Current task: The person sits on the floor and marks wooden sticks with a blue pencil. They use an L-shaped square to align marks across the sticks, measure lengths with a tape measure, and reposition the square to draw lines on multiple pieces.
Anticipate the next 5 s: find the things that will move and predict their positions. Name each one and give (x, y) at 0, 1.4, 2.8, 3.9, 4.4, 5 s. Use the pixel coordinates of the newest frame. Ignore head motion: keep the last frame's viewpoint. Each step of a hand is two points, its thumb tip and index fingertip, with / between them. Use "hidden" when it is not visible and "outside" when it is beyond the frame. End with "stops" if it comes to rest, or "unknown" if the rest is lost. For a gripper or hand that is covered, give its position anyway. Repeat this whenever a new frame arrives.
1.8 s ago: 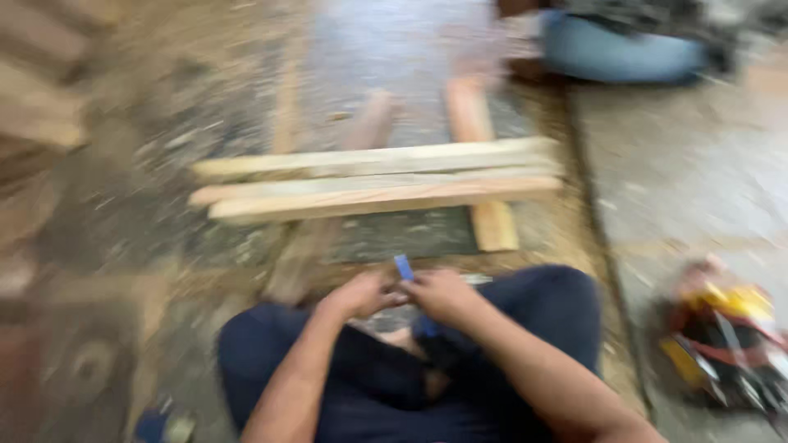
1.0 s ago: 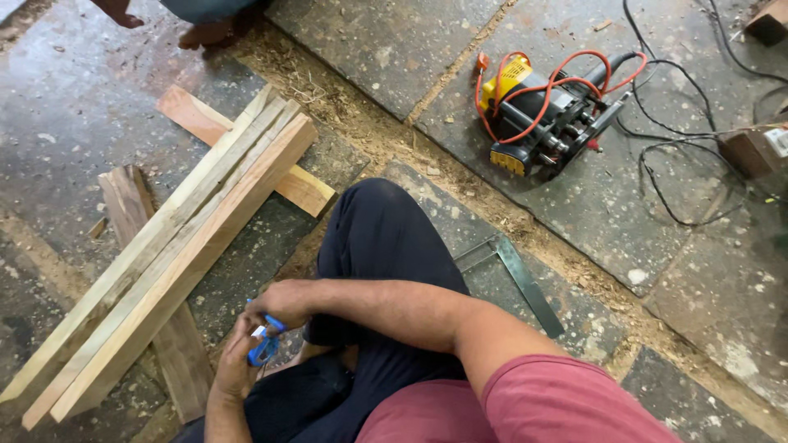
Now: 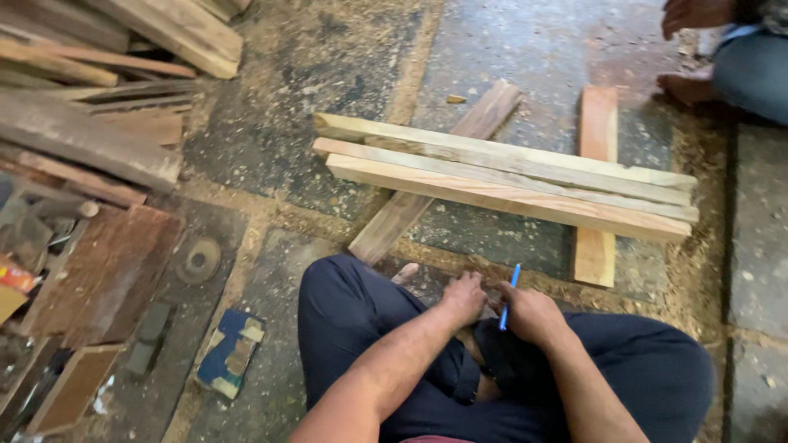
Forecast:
blue pencil: (510, 297) (541, 184) (575, 251) (507, 264) (567, 226) (627, 217)
white and blue tape measure: hidden (463, 309) (463, 309) (471, 284) (416, 214) (385, 205)
left hand: (483, 300)/(480, 293) (457, 215)/(497, 169) (490, 246)/(499, 212) (481, 287)/(484, 260) (416, 222)/(433, 203) (388, 206)/(388, 201)
right hand: (495, 306)/(501, 288) (534, 237)/(532, 160) (558, 244)/(563, 235) (487, 272)/(492, 266) (545, 238)/(551, 231) (598, 218)/(606, 211)

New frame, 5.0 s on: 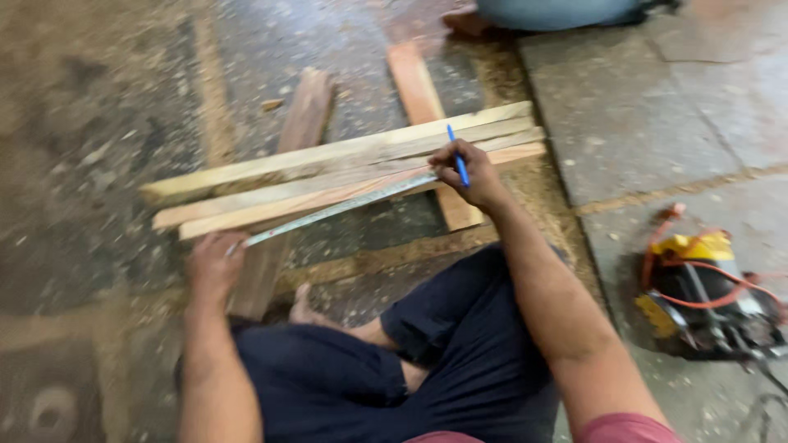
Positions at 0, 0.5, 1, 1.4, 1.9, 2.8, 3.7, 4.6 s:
blue pencil: (457, 156) (454, 216) (487, 237) (612, 320) (606, 354) (595, 411) (354, 204) (397, 145)
white and blue tape measure: (236, 247) (325, 270) (369, 266) hidden hidden (365, 295) stops
L-shaped metal square: hidden hidden hidden hidden hidden (571, 385) hidden (260, 185)
left hand: (246, 244)/(244, 237) (339, 266)/(340, 260) (372, 268)/(369, 266) (291, 265)/(283, 259) (270, 238)/(268, 245) (367, 310)/(366, 277) (262, 191)/(278, 199) (338, 139)/(322, 125)
right hand: (437, 167)/(439, 158) (441, 231)/(440, 222) (463, 252)/(471, 236) (573, 293)/(588, 285) (541, 340)/(550, 323) (564, 399)/(583, 397) (342, 219)/(353, 206) (382, 158)/(393, 151)

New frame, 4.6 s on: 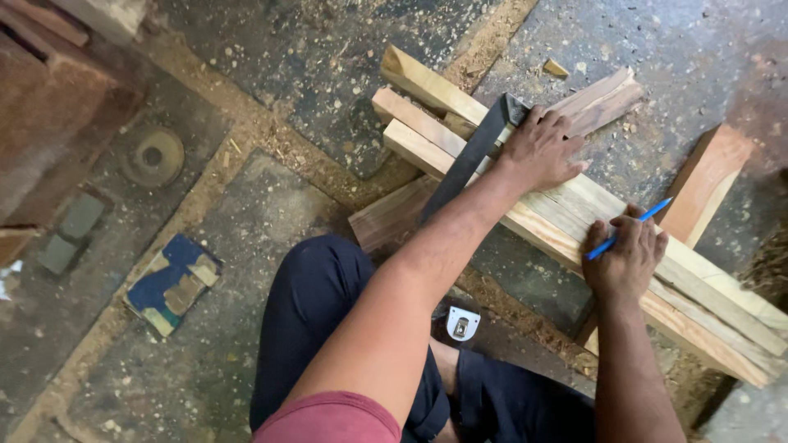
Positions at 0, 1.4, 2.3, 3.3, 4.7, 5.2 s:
blue pencil: (628, 229) (512, 123) (477, 128) (500, 109) hidden outside
white and blue tape measure: (462, 324) hidden hidden hidden (469, 326) (486, 324)
L-shaped metal square: (480, 141) (479, 148) (466, 176) (472, 163) outside outside
left hand: (583, 167)/(579, 135) (568, 175)/(579, 125) (570, 183)/(562, 144) (582, 182)/(568, 137) (445, 300)/(480, 290) (461, 301)/(480, 287)
right hand: (597, 223)/(615, 227) (490, 138)/(490, 132) (465, 143)/(475, 156) (487, 121)/(496, 119) outside outside

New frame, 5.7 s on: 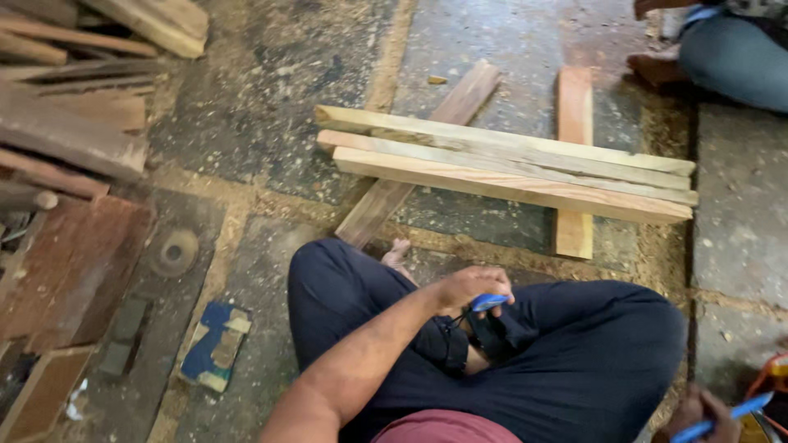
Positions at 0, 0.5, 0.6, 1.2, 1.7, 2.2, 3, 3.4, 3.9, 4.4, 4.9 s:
blue pencil: (721, 418) (525, 282) (530, 283) (658, 276) (636, 239) (548, 193) (470, 144) (458, 142) stops
white and blue tape measure: (488, 302) (489, 283) (493, 287) (382, 213) (363, 204) (351, 150) (365, 142) stops
left hand: (502, 290)/(509, 293) (494, 299)/(509, 248) (494, 304)/(515, 254) (394, 214)/(401, 207) (371, 205)/(373, 201) (368, 158)/(371, 155) (370, 140)/(369, 139) stops
right hand: (678, 373)/(698, 366) (504, 293)/(506, 282) (507, 298)/(510, 286) (623, 279)/(632, 272) (615, 248)/(618, 236) (532, 199)/(528, 189) (464, 152)/(457, 144) (455, 150)/(447, 142) (449, 147)/(442, 141) stops

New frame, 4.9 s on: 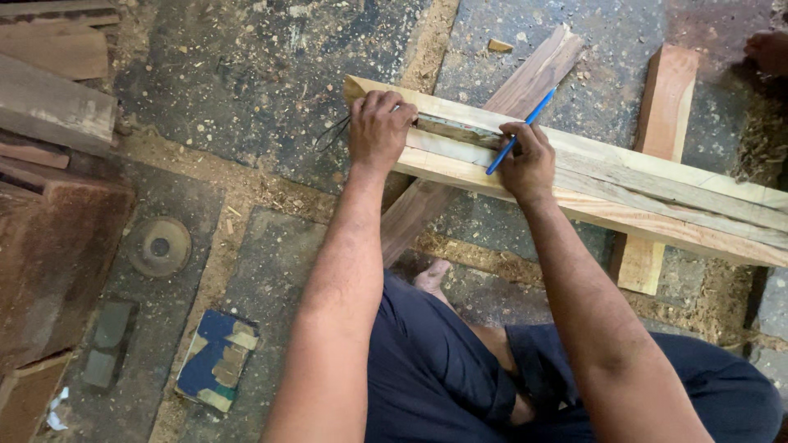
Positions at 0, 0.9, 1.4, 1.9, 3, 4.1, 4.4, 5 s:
blue pencil: (521, 130) (558, 149) (551, 150) (545, 150) (567, 153) (531, 151) (533, 152) (574, 163)
white and blue tape measure: (409, 116) (411, 116) (407, 116) (408, 117) (410, 115) (426, 120) stops
left hand: (412, 113)/(412, 113) (411, 117)/(410, 114) (400, 119)/(400, 118) (401, 121)/(399, 117) (414, 117)/(413, 114) (424, 123)/(426, 118) (432, 125)/(428, 118) (436, 125)/(431, 120)
right hand: (506, 138)/(505, 129) (535, 143)/(532, 138) (522, 146)/(519, 142) (515, 145)/(513, 143) (546, 134)/(544, 122) (528, 147)/(527, 134) (532, 144)/(532, 136) (554, 142)/(550, 129)

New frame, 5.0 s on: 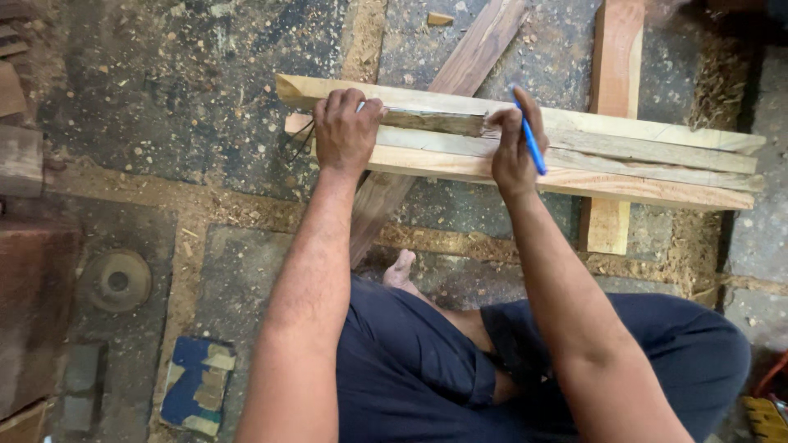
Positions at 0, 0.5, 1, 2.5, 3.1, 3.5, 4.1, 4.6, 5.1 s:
blue pencil: (528, 132) (496, 133) (488, 131) (638, 421) (613, 423) (596, 327) (562, 137) (569, 141) (568, 138)
white and blue tape measure: (367, 108) (368, 109) (368, 108) hidden hidden (272, 389) stops
L-shaped metal square: hidden hidden hidden hidden (610, 395) outside (450, 135) (460, 113) (451, 117)
left hand: (383, 111)/(377, 106) (381, 112)/(375, 106) (379, 112)/(373, 107) (281, 370)/(280, 366) (167, 293)/(185, 276) (588, 374)/(581, 341) (582, 73)/(543, 91) (569, 87)/(549, 74) (557, 120)/(529, 92)
right hand: (505, 112)/(500, 99) (465, 127)/(465, 122) (458, 128)/(460, 120) (614, 416)/(626, 393) (590, 409)/(613, 409) outside (535, 142)/(557, 127) (546, 140)/(562, 131) (547, 138)/(562, 125)

